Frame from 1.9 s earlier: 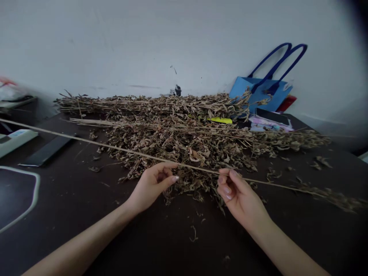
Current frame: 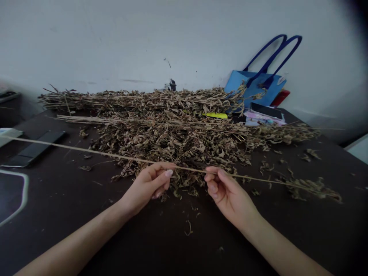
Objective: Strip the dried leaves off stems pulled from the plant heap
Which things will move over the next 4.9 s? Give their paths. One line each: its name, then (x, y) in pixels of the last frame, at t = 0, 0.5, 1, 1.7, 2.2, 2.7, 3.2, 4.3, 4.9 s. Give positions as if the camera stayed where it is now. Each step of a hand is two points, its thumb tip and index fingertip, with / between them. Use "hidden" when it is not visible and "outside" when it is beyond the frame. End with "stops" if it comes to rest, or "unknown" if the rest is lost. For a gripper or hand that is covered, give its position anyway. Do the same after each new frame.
long thin dried stem with leafy tip: (175, 167) (160, 157) (157, 149) (154, 148) (141, 157) (140, 159) (131, 163) (131, 163) (125, 151)
left hand: (173, 172)/(178, 168) (152, 152)/(157, 155) (130, 143)/(136, 145) (129, 139)/(136, 139) (159, 157)/(165, 167) (166, 163)/(167, 172) (175, 173)/(181, 175) (177, 174)/(181, 180) (164, 161)/(172, 168)
right hand: (218, 172)/(210, 169) (212, 175)/(206, 170) (232, 163)/(227, 160) (229, 162)/(226, 165) (217, 172)/(214, 173) (215, 173)/(213, 174) (204, 183)/(201, 186) (199, 193)/(194, 183) (200, 226)/(189, 226)

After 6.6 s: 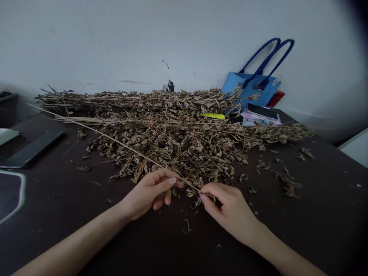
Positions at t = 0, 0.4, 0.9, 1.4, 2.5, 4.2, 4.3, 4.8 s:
left hand: (178, 179)/(181, 180) (177, 177)/(177, 188) (175, 178)/(175, 186) (174, 178)/(173, 187) (172, 179)/(173, 177) (127, 256)/(129, 262) (133, 221)/(144, 215) (196, 212)/(201, 206)
right hand: (206, 196)/(201, 199) (204, 198)/(200, 202) (203, 197)/(201, 203) (204, 196)/(203, 205) (200, 195)/(201, 205) (207, 187)/(205, 192) stops

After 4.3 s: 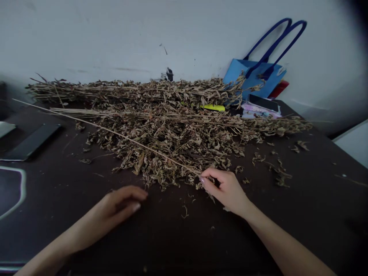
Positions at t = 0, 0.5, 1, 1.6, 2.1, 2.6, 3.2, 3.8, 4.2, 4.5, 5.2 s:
long thin dried stem with leafy tip: (121, 136) (120, 135) (119, 138) (121, 137) (121, 139) (123, 140) (125, 144) (123, 146) stops
left hand: (137, 209)/(146, 204) (194, 201)/(198, 195) (178, 167)/(180, 170) (182, 173)/(180, 180) (182, 171)/(179, 177) (180, 170)/(176, 174) (182, 175)/(180, 179) (180, 169)/(184, 180) (184, 176)/(182, 186) (186, 180)/(181, 191) (184, 181)/(175, 193)
right hand: (204, 179)/(202, 184) (203, 180)/(201, 183) (200, 185)/(198, 189) (201, 184)/(199, 190) (200, 186)/(196, 190) (207, 175)/(199, 184) (197, 190)/(196, 195) (201, 188)/(201, 194) (200, 188)/(200, 194) (198, 189)/(201, 196) (200, 190)/(204, 196)

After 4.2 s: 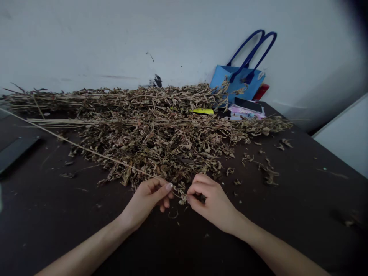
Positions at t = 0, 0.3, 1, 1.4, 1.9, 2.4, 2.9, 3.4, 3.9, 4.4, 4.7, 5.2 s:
left hand: (174, 184)/(172, 194) (175, 188)/(171, 200) (173, 190)/(165, 203) (174, 192)/(173, 195) (168, 196)/(174, 196) (174, 192)/(177, 182) (175, 191)/(178, 195) (174, 191)/(169, 204) (183, 230)/(185, 231) (182, 206)/(182, 208) (180, 204)/(178, 213) (173, 188)/(174, 194)
right hand: (191, 195)/(190, 201) (189, 196)/(192, 204) (191, 198)/(195, 204) (191, 197)/(194, 203) (190, 198)/(194, 205) (185, 198)/(188, 204) (182, 201)/(185, 206) (186, 197)/(190, 204) (189, 192)/(192, 199) (187, 202)/(188, 209) (185, 203)/(189, 210) (186, 200)/(186, 206)

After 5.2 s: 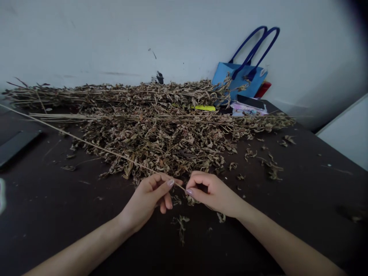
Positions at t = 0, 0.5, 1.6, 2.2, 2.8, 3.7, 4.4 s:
long thin dried stem with leafy tip: (109, 151) (106, 148) (108, 150) (108, 152) (105, 157) (106, 155) (109, 153)
left hand: (176, 179)/(177, 185) (173, 179)/(172, 186) (178, 186)/(175, 191) (177, 185)/(176, 189) (175, 183)/(176, 187) (184, 193)/(178, 192) (181, 188)/(179, 200)
right hand: (189, 191)/(189, 197) (186, 202)/(179, 194) (184, 189)/(185, 198) (187, 192)/(185, 196) (195, 173)/(188, 175) (188, 196)/(181, 194) (187, 199)/(185, 205)

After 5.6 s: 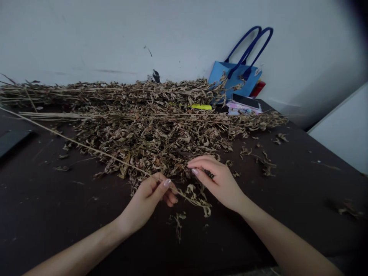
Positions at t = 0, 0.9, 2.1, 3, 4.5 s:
long thin dried stem with leafy tip: (102, 153) (99, 144) (95, 149) (98, 143) (83, 152)
left hand: (172, 180)/(175, 190) (169, 174)/(171, 178) (173, 189)/(165, 197) (173, 198)/(181, 193) (178, 191)/(174, 197)
right hand: (197, 171)/(188, 169) (190, 182)/(192, 188) (186, 191)/(191, 196) (195, 178)/(198, 182) (182, 193)/(181, 196)

